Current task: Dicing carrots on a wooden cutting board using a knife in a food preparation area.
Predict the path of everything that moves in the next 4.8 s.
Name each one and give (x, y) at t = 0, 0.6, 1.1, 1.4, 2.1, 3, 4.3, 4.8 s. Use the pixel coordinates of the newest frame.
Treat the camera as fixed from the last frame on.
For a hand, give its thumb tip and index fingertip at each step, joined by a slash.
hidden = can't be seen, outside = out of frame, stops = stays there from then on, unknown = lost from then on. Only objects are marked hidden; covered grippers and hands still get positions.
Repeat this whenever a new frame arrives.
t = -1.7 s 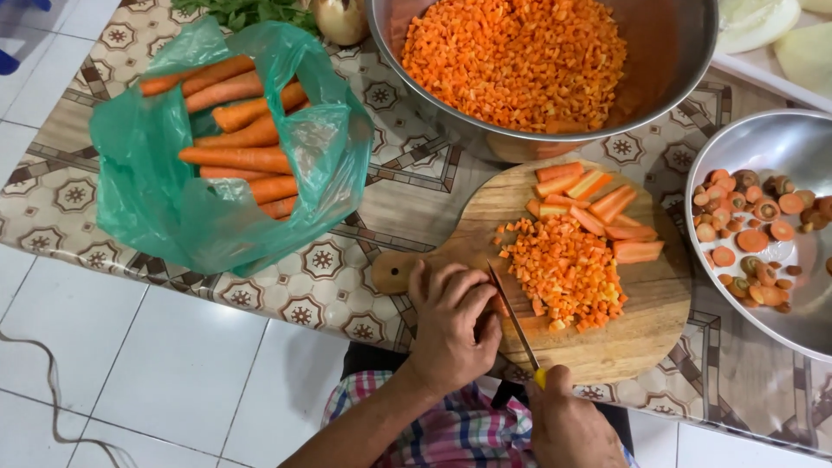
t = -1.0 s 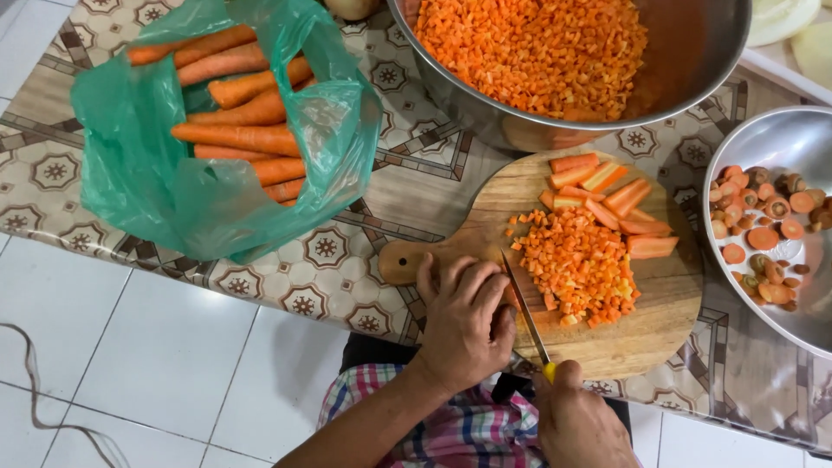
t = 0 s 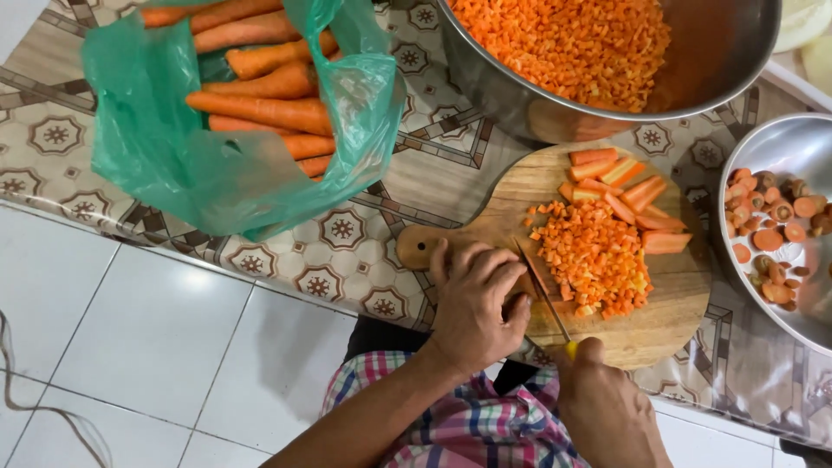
yellow-handled knife: (554, 313) (542, 316) (565, 363) (590, 339) (569, 337) (575, 334) (572, 339) (561, 338)
carrot piece: (526, 282) (515, 280) (531, 288) (541, 294) (535, 285) hidden hidden hidden
left hand: (525, 295)/(522, 271) (518, 293)/(514, 270) (514, 285)/(522, 266) (520, 290)/(536, 276) (516, 296)/(515, 288) (522, 292)/(528, 290) stops
right hand: (560, 362)/(587, 379) (545, 363)/(569, 385) (565, 413)/(585, 419) (591, 392)/(600, 405) (581, 386)/(607, 389) (583, 381)/(610, 397) (575, 386)/(604, 405) (570, 384)/(595, 402)

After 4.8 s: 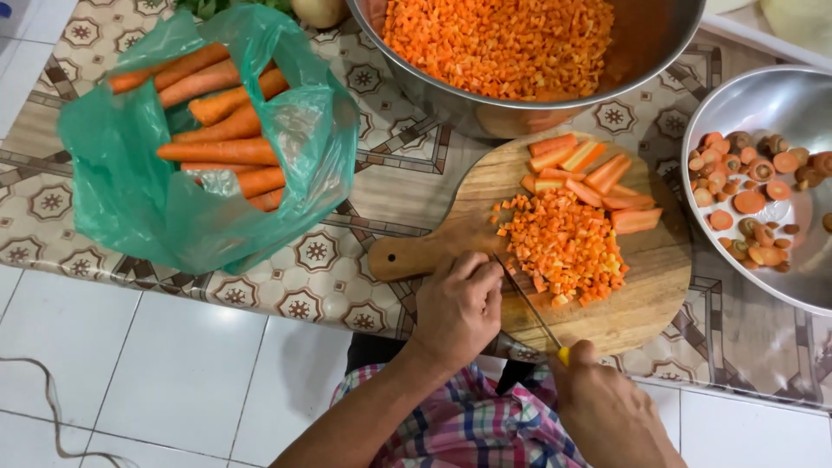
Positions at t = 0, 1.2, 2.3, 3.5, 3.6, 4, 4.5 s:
yellow-handled knife: (543, 324) (524, 316) (527, 321) (515, 318) (527, 327) (554, 320) (563, 314)
left hand: (488, 282)/(496, 279) (479, 289)/(488, 277) (475, 286)/(475, 285) (474, 282)/(474, 279) (468, 278)/(468, 273) (496, 282)/(499, 269) (493, 282)/(499, 269)
right hand: (555, 367)/(582, 383) (538, 360)/(561, 380) (543, 369)/(565, 380) (534, 366)/(558, 374) (542, 376)/(570, 378) (561, 370)/(590, 378) (572, 362)/(589, 369)

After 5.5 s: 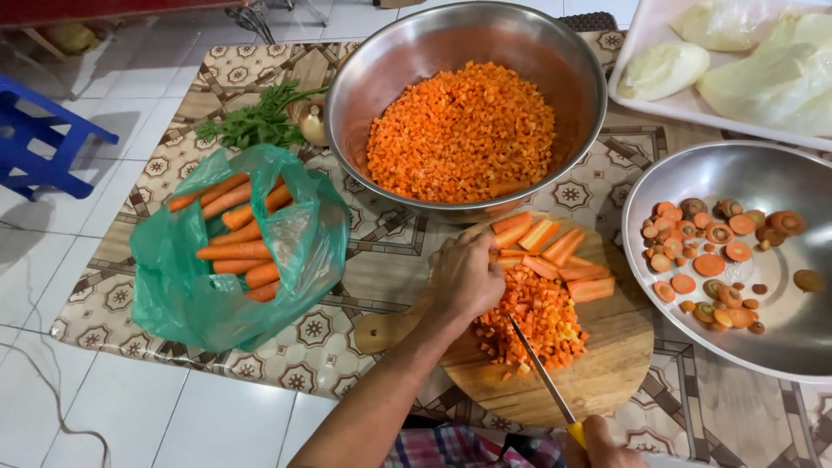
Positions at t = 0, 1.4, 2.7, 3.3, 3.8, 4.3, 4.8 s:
yellow-handled knife: (554, 391) (534, 380) (547, 379) (519, 400) (502, 407) (506, 409) (517, 409)
carrot piece: (504, 261) hidden (435, 355) (453, 353) (462, 344) (453, 337) (445, 340)
left hand: (488, 267)/(493, 252) (464, 293)/(465, 282) (430, 371)/(452, 332) (463, 373)/(457, 339) (469, 375)/(456, 338) (467, 373)/(454, 334) (462, 370)/(449, 334)
right hand: (571, 440)/(587, 434) (552, 426)/(571, 420) (563, 433)/(576, 433) (532, 456)/(561, 451) (511, 454)/(540, 459) (511, 448)/(544, 461) (531, 445)/(557, 457)

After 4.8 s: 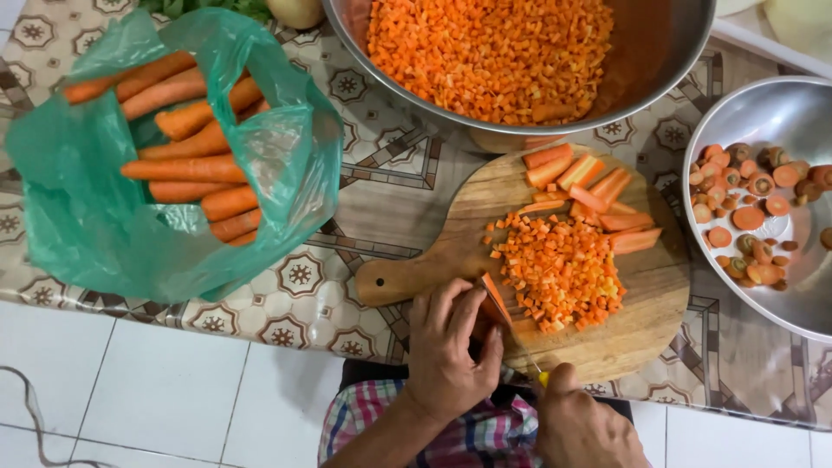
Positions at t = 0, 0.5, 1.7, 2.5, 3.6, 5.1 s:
yellow-handled knife: (528, 354) (541, 345) (545, 351) (536, 339) (579, 350) (590, 299)
carrot piece: (494, 302) (488, 298) (485, 297) (481, 297) (515, 314) (486, 284)
small pile of diced carrot: (559, 269) (559, 269) (559, 269) (559, 269) (559, 269) (572, 254)
left hand: (497, 329)/(484, 289) (492, 321)/(480, 289) (488, 322)/(474, 287) (482, 324)/(467, 294) (493, 315)/(514, 295) (469, 292)/(471, 281)
right hand: (543, 389)/(569, 400) (550, 391)/(579, 395) (548, 399)/(585, 404) (545, 379)/(580, 396) (592, 404)/(607, 405) (619, 332)/(641, 338)

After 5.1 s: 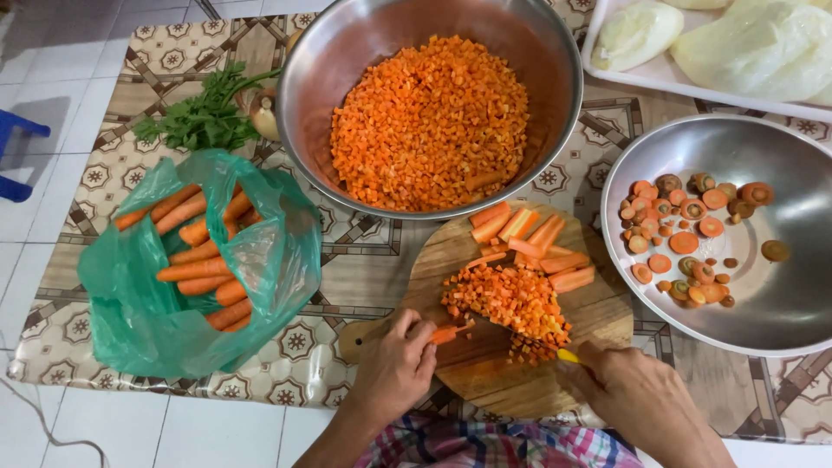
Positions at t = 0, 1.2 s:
yellow-handled knife: (539, 342) (551, 377)
carrot piece: (443, 334) (461, 345)
left hand: (429, 343)/(430, 333) (452, 362)/(450, 334)
right hand: (564, 373)/(591, 377) (594, 428)/(606, 424)

